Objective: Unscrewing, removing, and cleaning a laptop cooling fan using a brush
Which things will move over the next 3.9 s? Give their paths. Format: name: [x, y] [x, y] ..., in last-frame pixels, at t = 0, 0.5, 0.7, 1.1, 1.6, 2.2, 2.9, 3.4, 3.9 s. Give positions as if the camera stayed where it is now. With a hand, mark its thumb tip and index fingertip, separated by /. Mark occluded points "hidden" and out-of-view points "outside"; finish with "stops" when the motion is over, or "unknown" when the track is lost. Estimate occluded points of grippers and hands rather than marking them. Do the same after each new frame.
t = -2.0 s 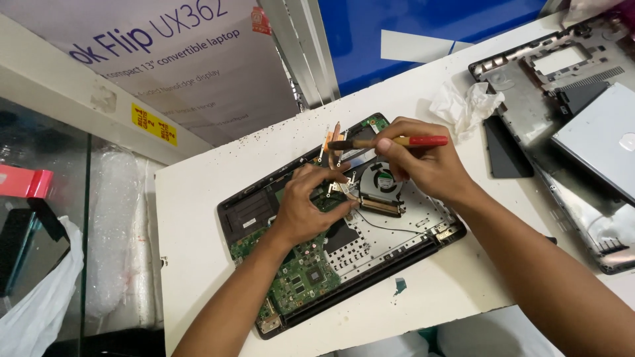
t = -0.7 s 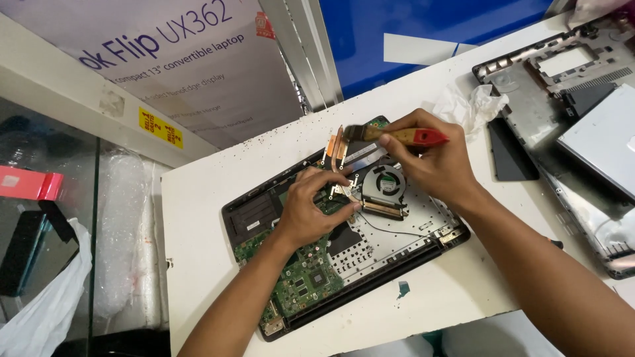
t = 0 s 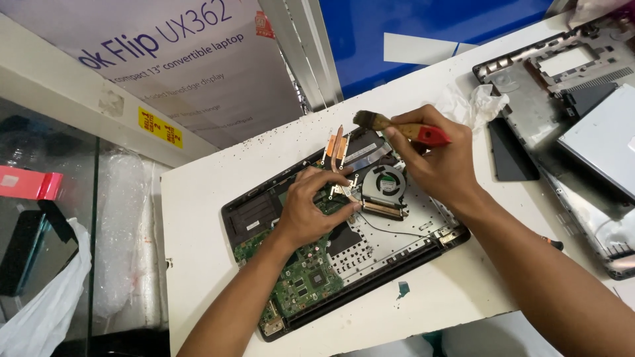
red-handled paintbrush: [399, 129] [389, 129] [371, 150] [375, 136] [380, 136] [328, 124] [341, 114] [367, 125] [382, 121]
cooling fan with copper heatsink: [376, 186] [373, 187] [372, 188] [371, 189] [368, 190] [357, 198] [357, 197] [363, 197] [365, 196]
right hand: [387, 129]/[391, 122] [380, 134]/[383, 121] [366, 155]/[368, 140] [369, 142]/[371, 130] [373, 139]/[377, 129] [317, 126]/[330, 120] [332, 112]/[340, 111] [361, 123]/[362, 128] [375, 119]/[378, 122]

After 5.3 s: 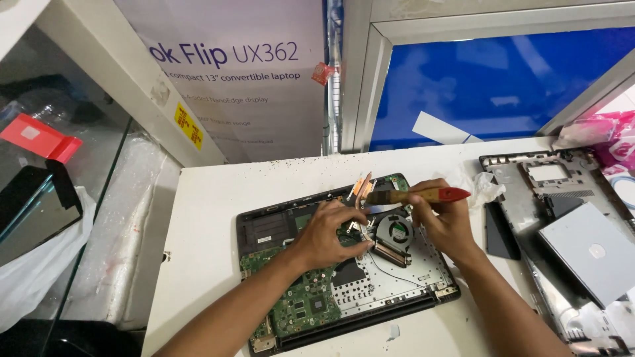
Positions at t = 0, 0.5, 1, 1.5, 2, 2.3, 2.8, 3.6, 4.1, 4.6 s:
red-handled paintbrush: [414, 196] [427, 209] [423, 218] [433, 219] [429, 216] [427, 225] [426, 227] [429, 211] [433, 209] [435, 206]
right hand: [413, 194]/[412, 190] [420, 207]/[417, 216] [410, 216]/[413, 231] [417, 222]/[424, 236] [416, 211]/[411, 221] [413, 219]/[412, 234] [399, 227]/[405, 238] [410, 203]/[418, 211] [411, 199]/[417, 209] [416, 193]/[427, 217]

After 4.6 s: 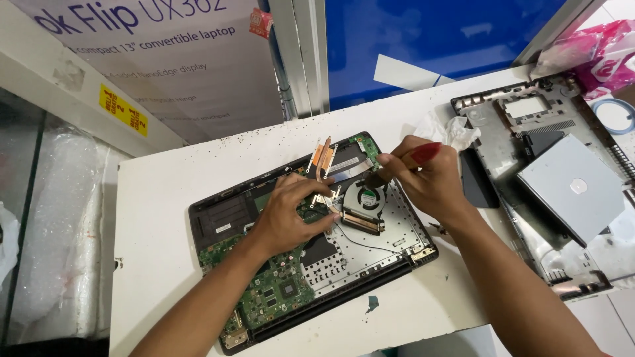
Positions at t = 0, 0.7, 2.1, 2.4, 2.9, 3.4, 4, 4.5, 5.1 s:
red-handled paintbrush: [401, 165] [415, 162] [415, 168] [416, 167] [404, 175] [399, 173] [411, 174] stops
right hand: [377, 153]/[394, 178] [386, 150]/[404, 178] [381, 156]/[399, 178] [389, 152]/[404, 172] [373, 168]/[396, 193] [369, 167]/[385, 188] [379, 162]/[398, 178] stops

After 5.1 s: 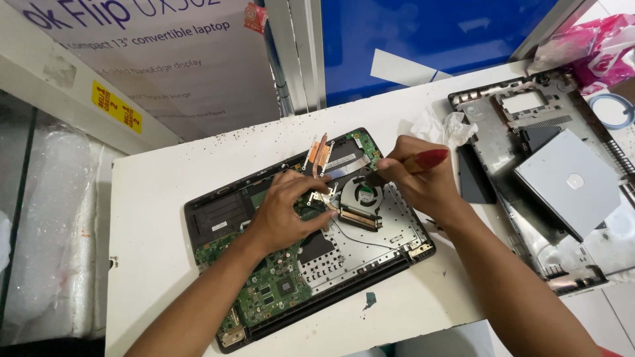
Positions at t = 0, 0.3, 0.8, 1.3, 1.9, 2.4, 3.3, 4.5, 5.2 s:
red-handled paintbrush: [408, 166] [411, 165] [400, 161] [399, 159] [398, 150] [392, 165] [410, 168] [392, 188] [407, 168]
cooling fan with copper heatsink: [354, 197] [355, 197] [354, 198] [355, 198] [353, 194] [352, 194] [344, 188] [336, 211] [336, 213]
left hand: [328, 215]/[323, 198] [329, 215]/[323, 198] [329, 216]/[325, 198] [329, 215]/[324, 197] [333, 216]/[328, 198] [332, 215]/[327, 197] [324, 201]/[323, 170] [322, 206]/[333, 170] [329, 210]/[338, 184]
right hand: [375, 156]/[393, 177] [381, 152]/[400, 176] [371, 154]/[401, 181] [376, 154]/[406, 187] [386, 142]/[376, 139] [380, 175]/[380, 170] [375, 193]/[375, 185] [354, 216]/[357, 195] [370, 167]/[371, 176]

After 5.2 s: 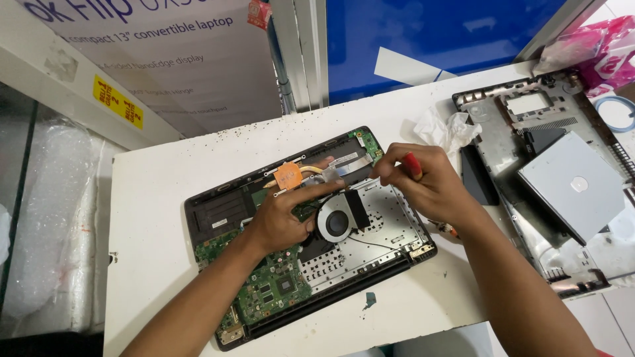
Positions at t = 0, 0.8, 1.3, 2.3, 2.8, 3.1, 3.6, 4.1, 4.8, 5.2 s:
red-handled paintbrush: [412, 169] [405, 172] [402, 173] [407, 171] [414, 171] [412, 172] [417, 168] [397, 162] [377, 165] [371, 173]
left hand: [332, 209]/[341, 183] [337, 232]/[335, 162] [335, 232]/[340, 175] [329, 230]/[341, 185] [327, 230]/[342, 190] [326, 229]/[342, 193] [324, 228]/[344, 197] [323, 225]/[344, 199] [330, 222]/[348, 198] [325, 224]/[342, 200]
right hand: [374, 167]/[375, 176] [394, 154]/[376, 179] [378, 156]/[374, 177] [376, 155]/[374, 180] [387, 154]/[399, 187] [381, 168]/[405, 186] [386, 165]/[400, 178] [391, 163]/[380, 157] [369, 171]/[359, 163] [367, 179]/[356, 172]

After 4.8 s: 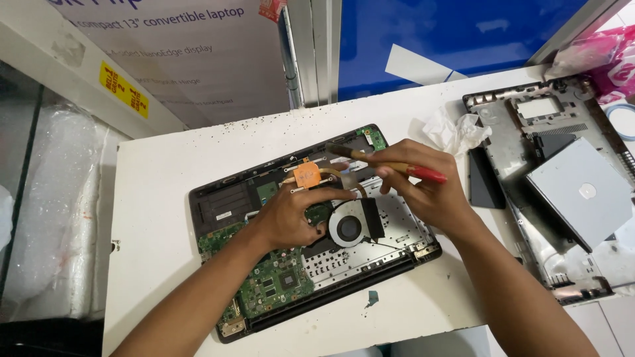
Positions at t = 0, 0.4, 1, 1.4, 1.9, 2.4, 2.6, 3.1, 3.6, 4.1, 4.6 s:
red-handled paintbrush: [388, 164] [382, 171] [396, 175] [388, 179] [364, 193] [346, 201] [358, 183] [364, 178] [397, 145] [410, 142] [413, 141]
cooling fan with copper heatsink: [350, 219] [350, 219] [347, 222] [348, 222] [344, 223] [341, 225] [342, 223] [341, 223] [341, 223] [346, 211] [342, 200]
left hand: [337, 219]/[356, 195] [330, 221]/[349, 197] [337, 222]/[352, 198] [330, 226]/[349, 202] [334, 227]/[348, 203] [330, 223]/[350, 202] [326, 226]/[347, 199] [321, 228]/[351, 200] [327, 225]/[356, 195] [330, 216]/[345, 182] [330, 207]/[336, 171]
right hand: [379, 169]/[370, 160] [377, 177]/[366, 170] [386, 173]/[383, 181] [378, 182]/[375, 184] [367, 204]/[354, 193] [350, 210]/[335, 198] [364, 189]/[347, 176] [373, 186]/[355, 172] [402, 150]/[390, 134] [413, 137]/[402, 135] [413, 136]/[405, 134]

